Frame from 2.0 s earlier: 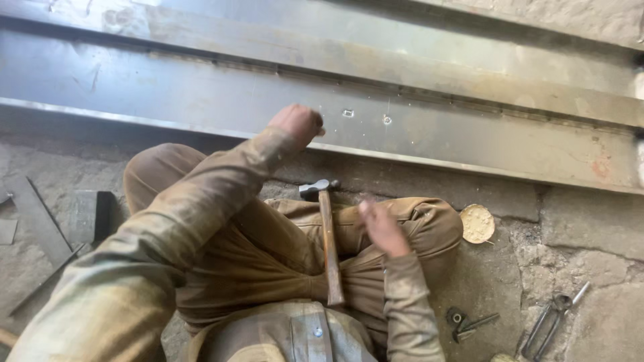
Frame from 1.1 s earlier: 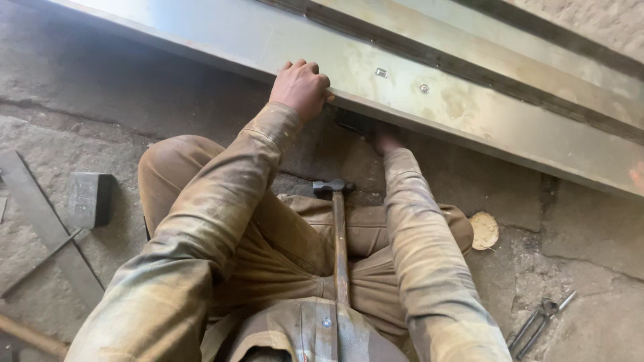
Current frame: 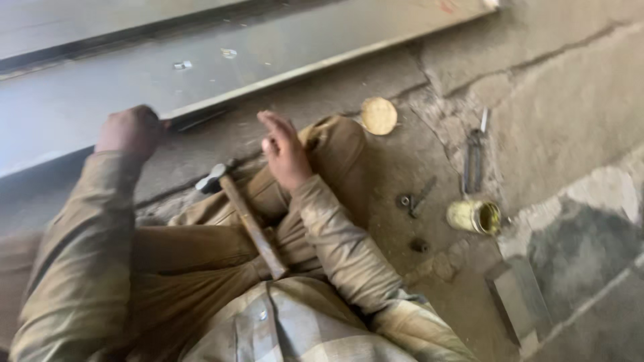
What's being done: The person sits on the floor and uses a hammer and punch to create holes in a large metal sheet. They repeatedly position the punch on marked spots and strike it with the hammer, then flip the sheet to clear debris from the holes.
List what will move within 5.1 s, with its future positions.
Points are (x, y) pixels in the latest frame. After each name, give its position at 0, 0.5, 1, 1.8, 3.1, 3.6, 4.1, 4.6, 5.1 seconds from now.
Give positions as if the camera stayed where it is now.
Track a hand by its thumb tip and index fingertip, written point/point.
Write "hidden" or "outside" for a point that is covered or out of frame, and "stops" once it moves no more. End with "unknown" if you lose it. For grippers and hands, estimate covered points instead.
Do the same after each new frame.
large ribbed metal sheet panel: (161, 15) (41, 58) outside outside outside outside outside outside outside
long thin steel punch: outside outside outside outside (42, 115) outside (44, 109) (41, 104) (41, 71)
short dark metal tool bit: hidden hidden (35, 324) outside stops
left hand: (171, 130)/(158, 130) (109, 119)/(88, 119) (59, 302)/(44, 299) outside (97, 98)/(106, 94) (82, 78)/(93, 76) (127, 91)/(117, 91) (129, 92)/(117, 91) (73, 55)/(67, 56)
right hand: (274, 144)/(270, 120) (388, 185)/(388, 170) (244, 159)/(230, 137) (227, 233)/(229, 224) (335, 34)/(336, 30) (347, 34)/(346, 15) (343, 35)/(337, 26) (339, 36)/(333, 29) (236, 188)/(231, 161)

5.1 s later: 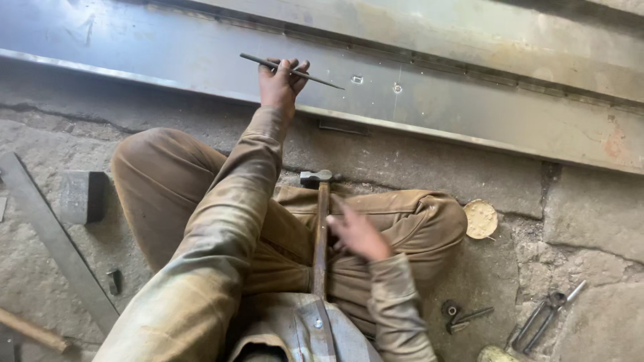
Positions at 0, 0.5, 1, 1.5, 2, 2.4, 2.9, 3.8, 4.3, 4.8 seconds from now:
large ribbed metal sheet panel: (367, 22) (367, 22) (367, 22) (367, 22) (367, 22) (367, 22) (367, 22) (347, 32) (350, 24) (350, 24)
ball-peen hammer with dark wooden handle: (322, 231) (346, 216) (346, 215) (380, 200) (547, 100) (414, 93) (410, 201) (405, 196) (411, 192) (412, 185)
long thin steel punch: (291, 70) (293, 68) (294, 67) (375, 54) (365, 83) (366, 82) (325, 33) (280, 108) (325, 44) (313, 76)
left hand: (285, 54)/(279, 52) (289, 59)/(285, 56) (291, 58)/(288, 54) (369, 60)/(366, 60) (364, 91)/(363, 91) (362, 89)/(362, 86) (336, 58)/(329, 57) (318, 128)/(296, 111) (318, 63)/(318, 52) (311, 69)/(308, 66)
right hand: (335, 216)/(341, 190) (339, 217)/(348, 193) (343, 216)/(351, 193) (366, 225)/(389, 189) (430, 149)/(474, 103) (408, 151)/(443, 99) (396, 213)/(423, 187) (393, 202)/(418, 176) (396, 203)/(423, 176) (397, 199)/(425, 173)

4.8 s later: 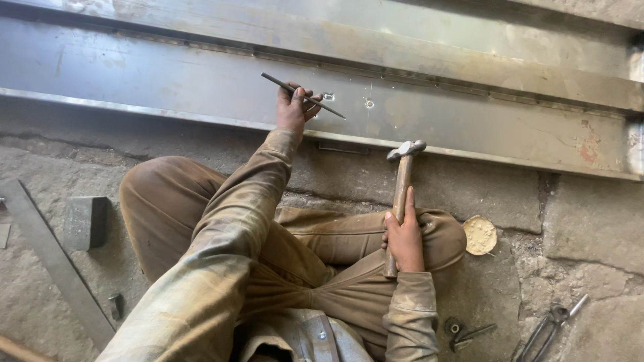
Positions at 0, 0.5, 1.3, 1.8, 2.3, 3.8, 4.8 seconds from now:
large ribbed metal sheet panel: (337, 44) (337, 44) (337, 44) (337, 44) (341, 49) (293, 34) (293, 34)
ball-peen hammer with dark wooden handle: (399, 201) (400, 200) (484, 109) (402, 150) (418, 212) (402, 207) (403, 193)
long thin steel punch: (303, 96) (304, 94) (366, 96) (357, 104) (315, 134) (299, 63) (313, 87)
left hand: (300, 89)/(298, 86) (303, 89)/(302, 86) (361, 102)/(359, 102) (352, 104)/(357, 102) (345, 145)/(334, 126) (309, 78)/(303, 68) (316, 83)/(311, 77)
right hand: (387, 215)/(413, 188) (389, 214)/(415, 188) (428, 167)/(438, 141) (399, 186)/(414, 136) (405, 221)/(431, 200) (389, 216)/(413, 187) (392, 209)/(415, 178)

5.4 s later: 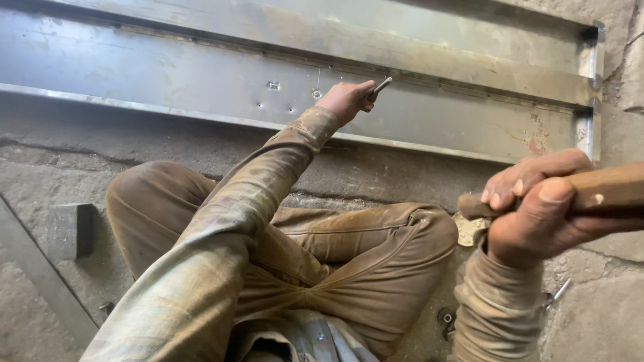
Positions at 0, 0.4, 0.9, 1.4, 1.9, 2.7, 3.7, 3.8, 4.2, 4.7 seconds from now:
large ribbed metal sheet panel: (282, 30) (282, 30) (282, 30) (288, 40) (287, 18) (279, 71) (281, 59) stops
ball-peen hammer with dark wooden handle: (609, 189) (491, 98) (343, 237) (334, 252) (334, 252) (334, 252) (342, 244) (354, 245) (383, 235) (423, 116)
long thin steel punch: (375, 92) (365, 96) (329, 50) (278, 122) (277, 74) (284, 135) (311, 63) (309, 62) (345, 76) (368, 81)
flat dark metal backing block: (339, 146) (339, 146) (339, 146) (339, 146) (333, 127) hidden hidden hidden hidden hidden
left hand: (369, 101)/(367, 98) (360, 103)/(360, 101) (349, 80)/(340, 76) (309, 117)/(291, 119) (317, 70)/(297, 74) (300, 134)/(290, 137) (312, 50)/(310, 46) (312, 52)/(309, 47) (348, 72)/(346, 65) (371, 88)/(368, 84)
right hand: (491, 170)/(576, 146) (435, 162)/(482, 120) (342, 242)/(350, 214) (349, 190)/(343, 173) (349, 136)/(349, 127) (383, 167)/(377, 167) (337, 240)/(333, 229) (349, 248)/(347, 229) (376, 241)/(393, 209) (415, 157)/(442, 103)

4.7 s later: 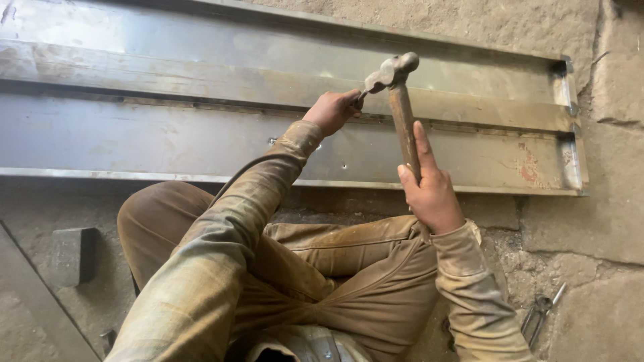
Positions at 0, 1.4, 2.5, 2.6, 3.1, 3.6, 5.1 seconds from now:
ball-peen hammer with dark wooden handle: (406, 136) (359, 247) (359, 247) (359, 247) (351, 257) (401, 144) (350, 237)
long thin steel punch: (355, 103) (234, 159) (220, 153) (239, 150) (330, 96) (349, 93) (346, 81)
left hand: (358, 109)/(355, 105) (266, 179)/(256, 170) (257, 172)/(244, 162) (269, 152)/(260, 148) (336, 94)/(333, 89) (351, 100)/(349, 94) (348, 92)/(344, 87)
right hand: (402, 174)/(423, 124) (436, 186)/(436, 186) (421, 175)/(414, 177) (412, 186)/(408, 188) (345, 257)/(363, 225) (393, 184)/(413, 146) (342, 248)/(356, 219)

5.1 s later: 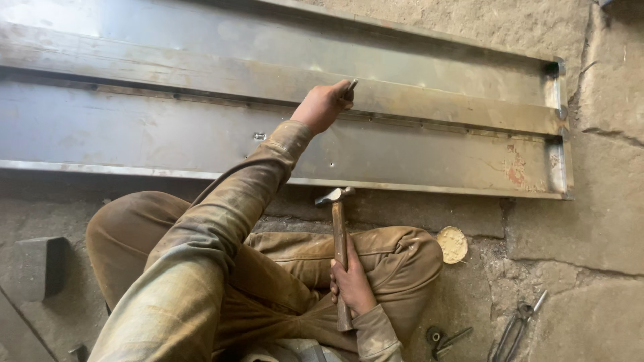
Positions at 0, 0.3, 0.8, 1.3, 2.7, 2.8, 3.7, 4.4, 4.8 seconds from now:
large ribbed metal sheet panel: (267, 81) (267, 81) (266, 82) (267, 75) (274, 88) (274, 88) (299, 96) (308, 81) (309, 90)
ball-peen hammer with dark wooden handle: (340, 251) (341, 249) (332, 261) (332, 261) (401, 155) (397, 182) (356, 314) stops
long thin steel punch: (347, 93) (346, 94) (341, 93) (344, 92) (354, 106) (351, 100) (231, 174) (229, 169) (240, 173)
left hand: (349, 105)/(345, 100) (348, 103)/(344, 99) (346, 100)/(340, 97) (347, 101)/(343, 96) (356, 113)/(353, 107) (355, 113)/(352, 106) (262, 196)/(251, 187) (273, 180)/(258, 164) (270, 189)/(257, 179)
right hand: (333, 266)/(348, 235) (336, 259)/(345, 234) (375, 182)/(367, 182) (372, 177)/(367, 179) (395, 196)/(417, 154) (389, 224)/(408, 187) (405, 177)/(396, 174) (424, 173)/(417, 169) (409, 182)/(402, 181)

